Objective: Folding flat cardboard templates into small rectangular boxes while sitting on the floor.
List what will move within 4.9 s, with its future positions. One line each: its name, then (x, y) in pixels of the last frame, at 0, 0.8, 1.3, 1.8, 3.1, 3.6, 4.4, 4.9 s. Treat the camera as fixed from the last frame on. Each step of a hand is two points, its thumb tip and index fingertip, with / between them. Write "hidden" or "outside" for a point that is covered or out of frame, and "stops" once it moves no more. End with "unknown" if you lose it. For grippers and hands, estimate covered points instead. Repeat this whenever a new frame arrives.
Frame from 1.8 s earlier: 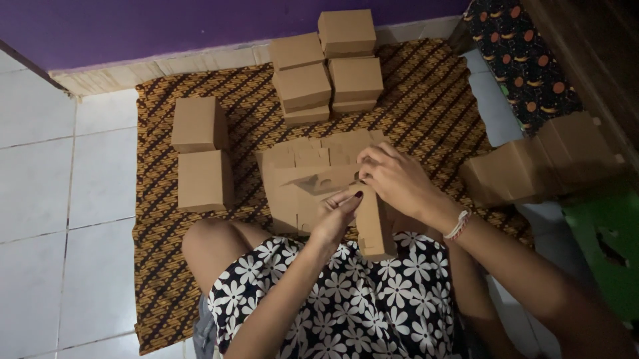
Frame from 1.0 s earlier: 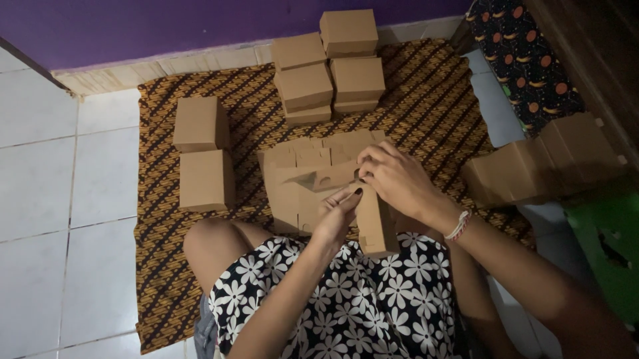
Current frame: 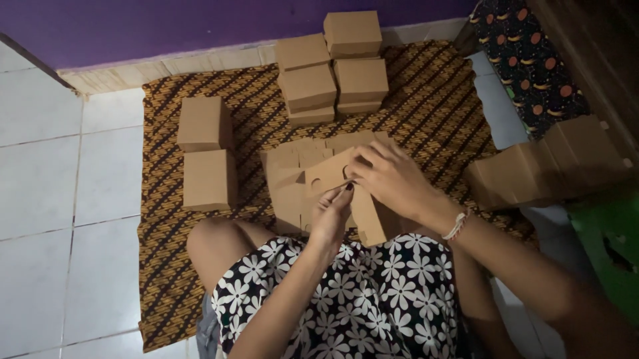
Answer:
brown cardboard box folded from a template: (344, 191) (339, 191) (329, 196) (313, 188) (364, 241) (350, 241) (345, 233) (344, 226)
left hand: (353, 189)/(354, 186) (354, 186)/(347, 192) (338, 188)/(338, 201) (349, 215)/(340, 231) (327, 214)/(336, 215) (326, 219)/(330, 222) (319, 215)/(321, 216) (339, 224)/(342, 218)
right hand: (360, 178)/(358, 170) (370, 195)/(368, 189) (380, 203)/(357, 192) (333, 224)/(349, 188) (382, 221)/(374, 209) (373, 227)/(364, 219) (364, 214)/(360, 211) (359, 215)/(359, 212)

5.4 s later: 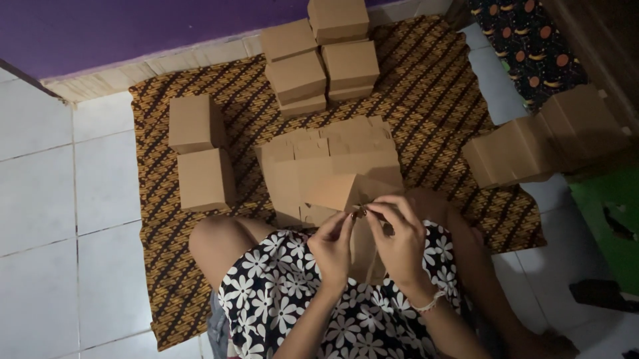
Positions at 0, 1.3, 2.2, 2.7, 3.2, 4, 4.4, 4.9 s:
brown cardboard box folded from a template: (351, 219) (351, 218) (338, 202) (333, 184) (334, 192) (317, 202) (309, 204) (308, 212)
left hand: (351, 219)/(349, 211) (347, 222)/(347, 212) (346, 226)/(348, 208) (344, 205)/(342, 203) (359, 228)/(361, 233) (349, 224)/(344, 227) (335, 234)/(330, 231) (348, 245)/(345, 228)
right hand: (368, 209)/(368, 209) (357, 212)/(358, 207) (356, 227)/(346, 208) (354, 249)/(346, 219) (387, 200)/(406, 162) (327, 243)/(369, 202) (355, 230)/(355, 208) (357, 218)/(362, 217)

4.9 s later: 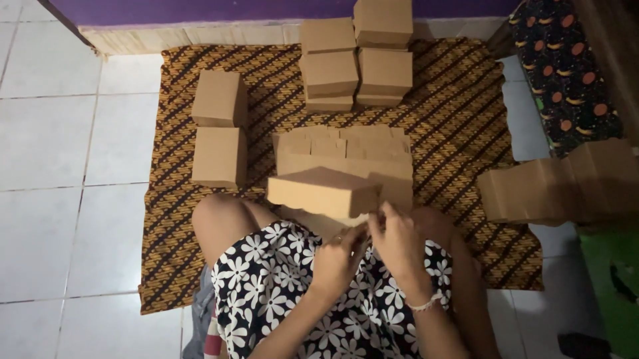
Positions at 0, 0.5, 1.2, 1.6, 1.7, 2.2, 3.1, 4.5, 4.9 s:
brown cardboard box folded from a template: (327, 202) (331, 216) (333, 212) (335, 210) (334, 210) (332, 214) (332, 205) (335, 182) (335, 185)
left hand: (361, 242)/(361, 225) (360, 254)/(365, 239) (360, 249)/(357, 240) (358, 254)/(353, 233) (358, 251)/(353, 235) (354, 235)/(351, 238) (350, 221)/(351, 225) (356, 208)/(352, 200) (357, 206)/(354, 196)
right hand: (375, 218)/(379, 218) (377, 211)/(380, 199) (368, 205)/(371, 209) (369, 202)/(371, 201) (370, 203)/(372, 200) (367, 222)/(373, 221) (368, 221)/(369, 219) (372, 203)/(373, 202) (371, 204)/(373, 204)

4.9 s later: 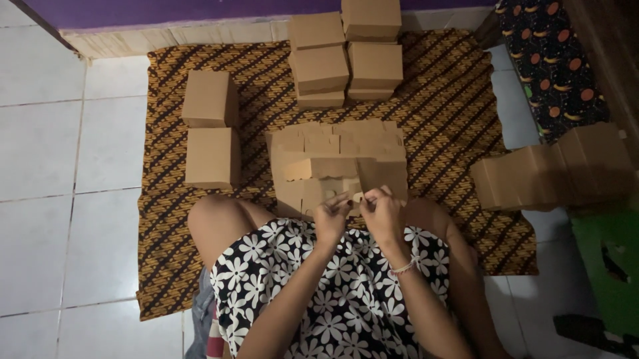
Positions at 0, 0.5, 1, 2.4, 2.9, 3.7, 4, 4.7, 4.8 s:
brown cardboard box folded from a template: (327, 184) (334, 187) (333, 187) (334, 200) (336, 198) (339, 189) (343, 189) (363, 189) (359, 193)
left hand: (351, 205)/(347, 195) (350, 203)/(348, 193) (349, 200)/(343, 187) (352, 208)/(350, 197) (353, 201)/(348, 190) (354, 199)/(348, 194) (342, 189)/(351, 198) (340, 218)/(299, 175) (326, 214)/(293, 171)
right hand: (364, 203)/(366, 202) (358, 203)/(363, 205) (354, 199)/(358, 201) (357, 198)/(364, 205) (356, 200)/(363, 198) (365, 223)/(357, 206) (361, 225)/(378, 193) (396, 204)/(420, 177) (395, 205)/(414, 177)

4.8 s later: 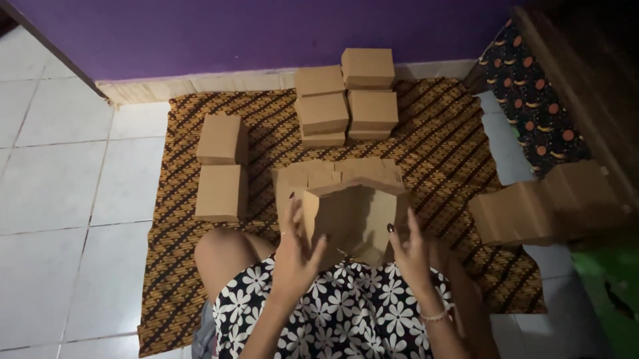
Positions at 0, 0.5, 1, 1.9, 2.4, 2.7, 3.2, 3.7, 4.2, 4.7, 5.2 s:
brown cardboard box folded from a template: (354, 221) (348, 223) (350, 220) (351, 206) (348, 213) (348, 217) (351, 210) (345, 206) (339, 208) (346, 208) (329, 226)
left hand: (323, 241)/(292, 200) (312, 225)/(294, 202) (342, 257)/(320, 207) (319, 260)/(289, 197) (329, 239)/(292, 193) (345, 245)/(309, 196) (342, 241)/(320, 198) (339, 232)/(318, 205) (344, 234)/(314, 209) (345, 233)/(324, 206) (318, 231)/(299, 200)
right hand: (391, 233)/(408, 206) (379, 236)/(407, 202) (367, 241)/(388, 184) (392, 234)/(395, 176) (377, 247)/(373, 205) (372, 253)/(358, 213) (362, 250)/(364, 204) (367, 239)/(368, 194) (344, 246)/(353, 198) (346, 247)/(368, 209) (346, 261)/(352, 233)

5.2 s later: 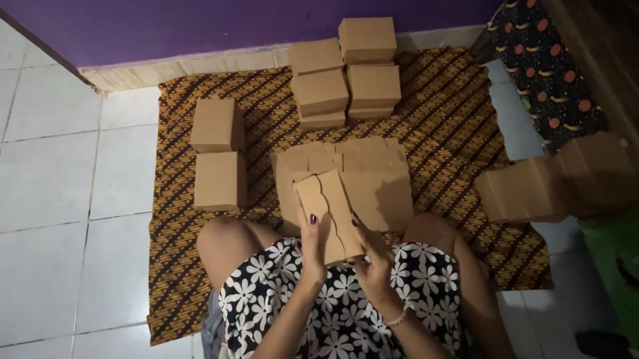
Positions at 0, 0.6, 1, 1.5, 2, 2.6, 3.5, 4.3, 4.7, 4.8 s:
brown cardboard box folded from a template: (329, 216) (333, 225) (331, 225) (353, 229) (329, 111) (311, 67) stops
left hand: (316, 222)/(297, 190) (330, 227)/(305, 190) (335, 230)/(313, 180) (356, 261)/(364, 210) (240, 238)/(271, 229) (248, 225)/(276, 227) (251, 227)/(281, 226) (248, 224)/(278, 222) (268, 216)/(293, 213) (253, 213)/(283, 210)
right hand: (348, 251)/(353, 222) (329, 268)/(354, 237) (363, 265)/(350, 239) (381, 229)/(379, 212) (363, 124)/(360, 118) (329, 73)/(330, 70) (330, 66)/(328, 72) (380, 100)/(399, 106) (390, 105)/(406, 109) (392, 122)/(407, 119)

